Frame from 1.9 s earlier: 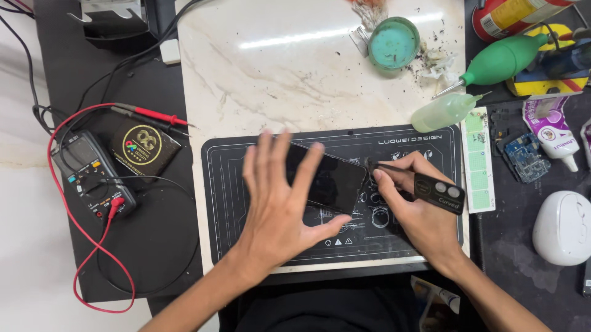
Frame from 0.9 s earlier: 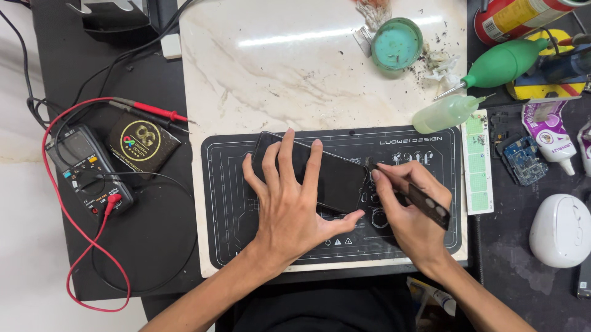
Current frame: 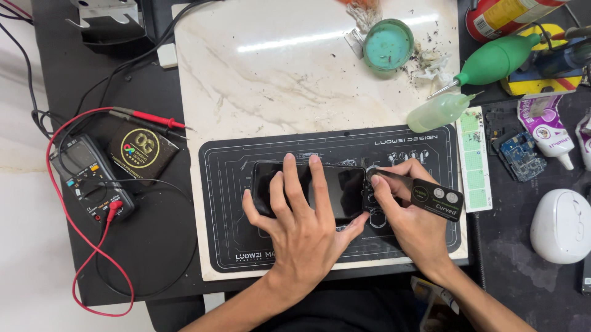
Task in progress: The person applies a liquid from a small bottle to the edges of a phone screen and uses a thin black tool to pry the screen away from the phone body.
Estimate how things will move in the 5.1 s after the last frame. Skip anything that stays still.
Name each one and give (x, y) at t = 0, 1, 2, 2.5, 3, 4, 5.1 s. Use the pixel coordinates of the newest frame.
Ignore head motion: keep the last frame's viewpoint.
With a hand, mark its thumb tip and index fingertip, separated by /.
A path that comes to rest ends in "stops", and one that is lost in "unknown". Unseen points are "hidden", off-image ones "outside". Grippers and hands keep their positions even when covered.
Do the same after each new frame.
thin black pry tool: (416, 191) (417, 192) (407, 202) (403, 201) (401, 209) (412, 186) (412, 174)
left hand: (368, 217)/(311, 163) (372, 217)/(312, 168) (371, 218)/(308, 169) (367, 214)/(305, 165) (360, 219)/(331, 162) (362, 223)/(334, 166) (357, 223)/(331, 163)
right hand: (375, 181)/(383, 180) (376, 183)/(383, 181) (372, 183)/(376, 179) (370, 179)/(373, 176) (369, 181)/(373, 179) (374, 173)/(377, 172) (376, 171)/(375, 165)

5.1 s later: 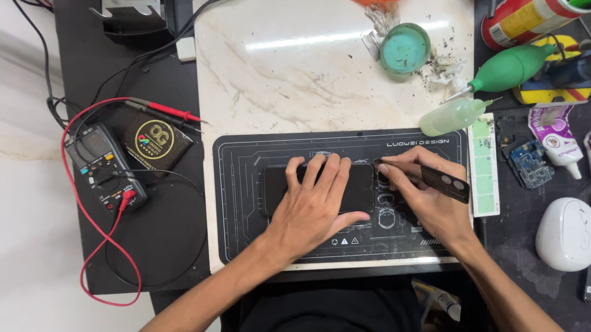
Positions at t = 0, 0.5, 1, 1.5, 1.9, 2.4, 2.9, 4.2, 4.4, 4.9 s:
black smartphone: (319, 191) (314, 180) (317, 179) (316, 179) (322, 185) (321, 191) stops
thin black pry tool: (423, 176) (415, 194) (416, 192) (433, 181) (430, 186) (424, 185) (405, 193) (414, 179) (414, 179) (409, 181)
left hand: (366, 222)/(343, 163) (352, 224)/(345, 161) (355, 225)/(347, 160) (355, 225)/(346, 159) (368, 213)/(345, 156) stops
right hand: (386, 172)/(386, 167) (383, 180)/(384, 176) (383, 179)/(383, 173) (395, 173)/(396, 166) (389, 174)/(392, 173) (384, 171)/(388, 167) (378, 170)/(381, 167) (380, 165)/(382, 161) (378, 166)/(380, 160) (375, 163)/(378, 159)

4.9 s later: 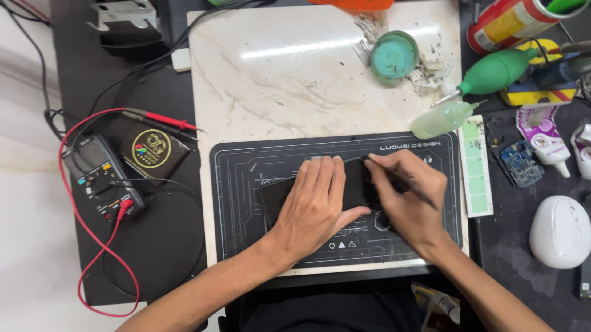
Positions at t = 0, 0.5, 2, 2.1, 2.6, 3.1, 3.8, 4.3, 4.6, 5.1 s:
black smartphone: (316, 195) (313, 188) (313, 188) (312, 188) (310, 184) (305, 176) stops
thin black pry tool: (403, 180) (410, 174) (408, 168) (408, 168) (408, 185) (407, 182) (399, 197) (417, 184) (416, 184) (404, 190)
left hand: (364, 215)/(337, 160) (358, 215)/(336, 157) (359, 217)/(337, 158) (359, 217)/(337, 158) (350, 220)/(335, 158) (343, 229)/(335, 161) (353, 223)/(296, 142) stops
right hand: (369, 164)/(372, 159) (372, 165)/(374, 164) (375, 162)/(373, 158) (375, 162)/(373, 159) (375, 170)/(374, 163) (372, 176)/(372, 171) (367, 182)/(368, 176) (377, 180)/(377, 174) (377, 180)/(377, 174) (373, 184)/(373, 173)

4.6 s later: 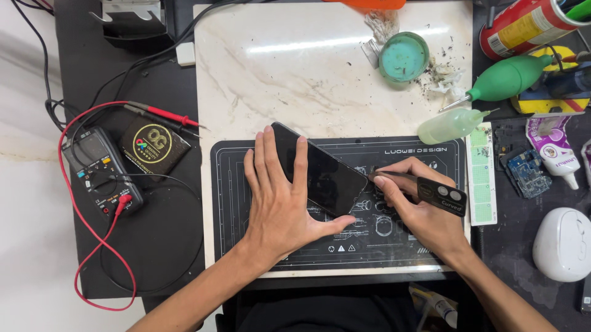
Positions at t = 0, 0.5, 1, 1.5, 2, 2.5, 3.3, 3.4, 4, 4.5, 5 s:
black smartphone: (312, 170) (309, 171) (310, 173) (311, 171) (310, 173) (309, 173) (309, 172) (309, 173) (323, 155) (322, 152) (323, 150)
thin black pry tool: (419, 187) (407, 193) (407, 194) (390, 184) (391, 179) (378, 173) (421, 183) (425, 185) (423, 180) (430, 166) (428, 185)
left hand: (352, 224)/(299, 137) (352, 226)/(298, 137) (350, 226)/(298, 138) (350, 225)/(298, 138) (351, 225)/(297, 139) (349, 225)/(296, 140) (349, 225)/(292, 144) (349, 225)/(295, 143) (347, 221)/(331, 129) (351, 213)/(327, 124) (351, 214)/(327, 122)
right hand: (379, 181)/(379, 176) (375, 186)/(376, 174) (373, 183)/(374, 175) (357, 171)/(356, 165) (359, 175)/(356, 168) (348, 168)/(345, 163) (381, 180)/(380, 173) (381, 182)/(381, 174) (387, 203)/(387, 197) (397, 180)/(399, 169) (395, 174)/(401, 167)

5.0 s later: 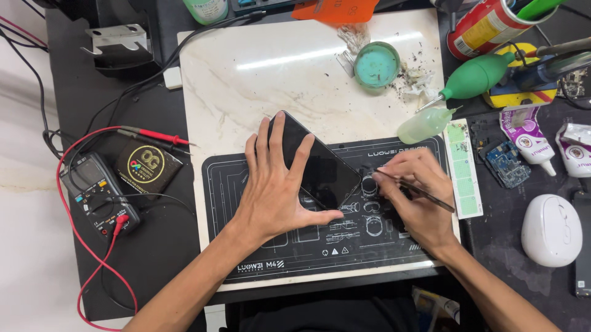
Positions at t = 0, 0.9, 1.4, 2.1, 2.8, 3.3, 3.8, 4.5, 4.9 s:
thin black pry tool: (409, 187) (400, 190) (397, 191) (399, 192) (384, 217) (374, 212) (367, 211) stops
small translucent green squeeze bottle: (426, 124) (426, 124) (426, 124) (426, 124) (426, 124) (425, 132) (417, 165) (420, 155) (429, 133)
left hand: (341, 220)/(310, 135) (340, 222)/(310, 136) (339, 221)/(310, 136) (340, 231)/(316, 140) (396, 212)/(418, 209) (380, 230)/(383, 208) (371, 220)/(372, 208) (371, 217)/(370, 204) (370, 217)/(372, 202)
right hand: (378, 179)/(382, 172) (370, 184)/(373, 177) (368, 180)/(369, 176) (384, 206)/(387, 164) (433, 201)/(434, 165) (418, 153)/(444, 120) (420, 184)/(408, 161) (420, 174)/(432, 140) (426, 148)/(447, 112)

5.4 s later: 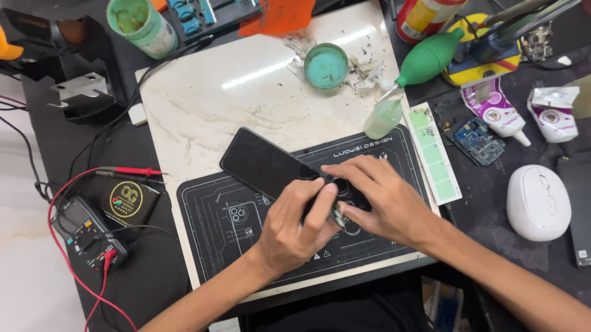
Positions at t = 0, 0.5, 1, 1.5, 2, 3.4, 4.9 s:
black smartphone: (272, 170) (276, 171) (279, 170) (279, 171) (277, 171) (280, 176) (284, 171)
thin black pry tool: (334, 205) (362, 166) (367, 175) (369, 182) (353, 188) (330, 177) (340, 192)
left hand: (346, 212)/(332, 187) (315, 222)/(248, 143) (313, 223)/(256, 146) (313, 224)/(256, 147) (314, 224)/(257, 147) (314, 226)/(259, 150) (314, 226)/(260, 154)
right hand: (344, 203)/(332, 171) (333, 180)/(331, 167) (331, 182)/(334, 176) (333, 184)/(334, 180) (319, 178)/(316, 172) (301, 170)/(300, 162) (308, 176)/(307, 172)

